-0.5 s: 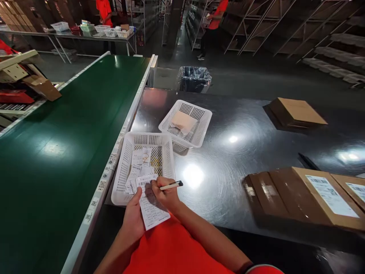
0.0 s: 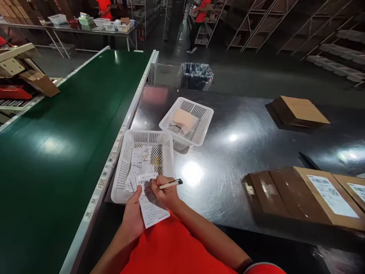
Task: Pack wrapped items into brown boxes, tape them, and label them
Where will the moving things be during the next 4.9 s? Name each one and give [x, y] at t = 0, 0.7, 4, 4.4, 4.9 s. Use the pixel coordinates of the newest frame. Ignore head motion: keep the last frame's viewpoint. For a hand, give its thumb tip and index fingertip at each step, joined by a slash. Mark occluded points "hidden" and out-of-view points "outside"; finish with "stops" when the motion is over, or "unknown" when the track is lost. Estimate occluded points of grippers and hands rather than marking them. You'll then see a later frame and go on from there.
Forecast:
white pen with black ends: [171, 184] [169, 184] [158, 187] [157, 194] [158, 192]
stack of white paper slips: [152, 201] [151, 200] [141, 199] stops
left hand: [145, 185]/[156, 179] [145, 185]/[154, 181] [138, 180]/[149, 177] stops
right hand: [154, 179]/[164, 190] [153, 180]/[163, 190] [144, 187]/[149, 194] [141, 192]/[152, 200] [143, 191]/[154, 198]

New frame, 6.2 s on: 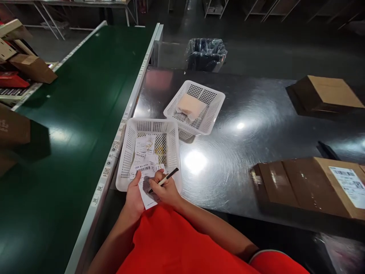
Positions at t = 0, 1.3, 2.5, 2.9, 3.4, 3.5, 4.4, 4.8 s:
white pen with black ends: [164, 180] [160, 167] [156, 174] [154, 178] [167, 174] [169, 174] [167, 177] [167, 177]
stack of white paper slips: [148, 187] [126, 186] [145, 177] [143, 184] [148, 190] stops
left hand: [143, 171]/[155, 167] [119, 174]/[127, 170] [137, 165]/[147, 164] [139, 169]/[148, 171] [140, 171]/[149, 175] [141, 171]/[151, 173] [142, 173]/[152, 167] [142, 173]/[152, 169]
right hand: [150, 180]/[162, 186] [161, 165]/[156, 166] [151, 171]/[152, 164] [149, 178]/[150, 173] [161, 166]/[151, 171] [157, 168]/[153, 173] [153, 170]/[162, 180] [154, 171]/[163, 180]

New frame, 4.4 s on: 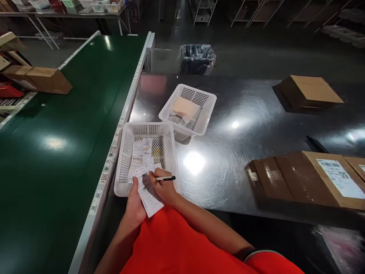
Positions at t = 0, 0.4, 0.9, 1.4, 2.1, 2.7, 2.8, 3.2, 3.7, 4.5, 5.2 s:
white pen with black ends: [164, 179] [164, 179] [166, 178] [166, 178] [163, 178] [156, 171] [157, 170] [162, 172] [169, 187] [159, 183] [158, 182]
stack of white paper slips: [148, 194] [148, 194] [149, 194] [149, 194] [149, 194] [128, 197] [129, 197] [135, 187] [141, 187] [144, 191] [144, 190]
left hand: [139, 177]/[149, 170] [140, 177]/[149, 172] [140, 177]/[150, 170] [140, 177]/[150, 171] [141, 177]/[152, 173] [118, 185]/[131, 180] [119, 185]/[132, 180] [127, 177]/[139, 171] [136, 177]/[144, 175] [136, 176]/[149, 171] [136, 176]/[147, 173]
right hand: [150, 172]/[159, 182] [151, 174]/[160, 182] [151, 173]/[160, 182] [152, 173]/[160, 182] [152, 175]/[159, 184] [158, 171]/[154, 167] [159, 170]/[155, 168] [156, 170]/[160, 169] [150, 177]/[147, 174] [144, 182]/[154, 189] [145, 182]/[156, 188]

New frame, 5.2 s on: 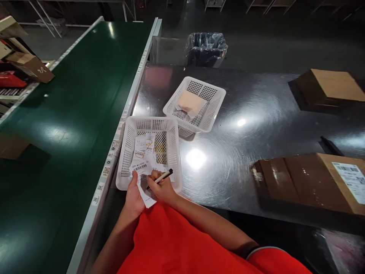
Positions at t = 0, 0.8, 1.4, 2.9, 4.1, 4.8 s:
white pen with black ends: [160, 178] [162, 178] [173, 171] [155, 169] [165, 178] [164, 184]
stack of white paper slips: [145, 186] [146, 186] [139, 184] [126, 188] [146, 189] [146, 188]
left hand: [139, 171]/[150, 168] [138, 171]/[150, 168] [130, 172]/[142, 168] [119, 177]/[128, 171] [142, 169]/[149, 170] [139, 171]/[153, 167]
right hand: [147, 178]/[158, 184] [147, 178]/[159, 184] [160, 162]/[161, 167] [155, 170]/[153, 167] [154, 172]/[144, 175] [148, 180]/[158, 189]

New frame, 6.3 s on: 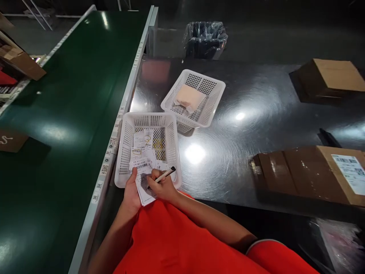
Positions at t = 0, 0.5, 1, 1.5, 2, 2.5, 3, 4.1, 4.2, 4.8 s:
white pen with black ends: [163, 176] [177, 171] [175, 163] [172, 174] [156, 176] [161, 185] [178, 198] [163, 179] [165, 178] [164, 176]
stack of white paper slips: [145, 184] [145, 183] [134, 183] [149, 184] [146, 176] [144, 180] [147, 178] [149, 184] stops
left hand: [138, 168]/[150, 164] [136, 168]/[149, 164] [127, 172]/[136, 167] [149, 168]/[155, 165] [143, 167]/[151, 162] [136, 165]/[148, 160] [137, 165]/[147, 165] [138, 164]/[146, 156] stops
right hand: [147, 178]/[160, 182] [160, 166]/[161, 172] [173, 162]/[170, 161] [159, 174]/[165, 168] [157, 176]/[155, 172] [150, 181]/[152, 174] [163, 177]/[152, 171] [147, 178]/[158, 185] [148, 176]/[159, 184] [149, 178]/[160, 182]

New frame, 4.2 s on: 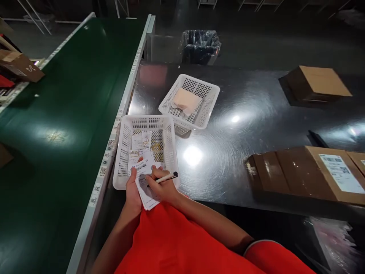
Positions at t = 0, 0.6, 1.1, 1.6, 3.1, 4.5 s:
white pen with black ends: [164, 179] [162, 177] [162, 177] [163, 176] [169, 156] [157, 177]
left hand: [136, 166]/[144, 158] [137, 167]/[144, 159] [137, 167]/[144, 160] [137, 168]/[144, 161] [132, 170]/[134, 164] [132, 164]/[138, 157]
right hand: [147, 177]/[157, 185] [148, 179]/[158, 183] [148, 179]/[157, 184] [149, 179]/[159, 183] [166, 159]/[169, 155] [140, 178]/[153, 183]

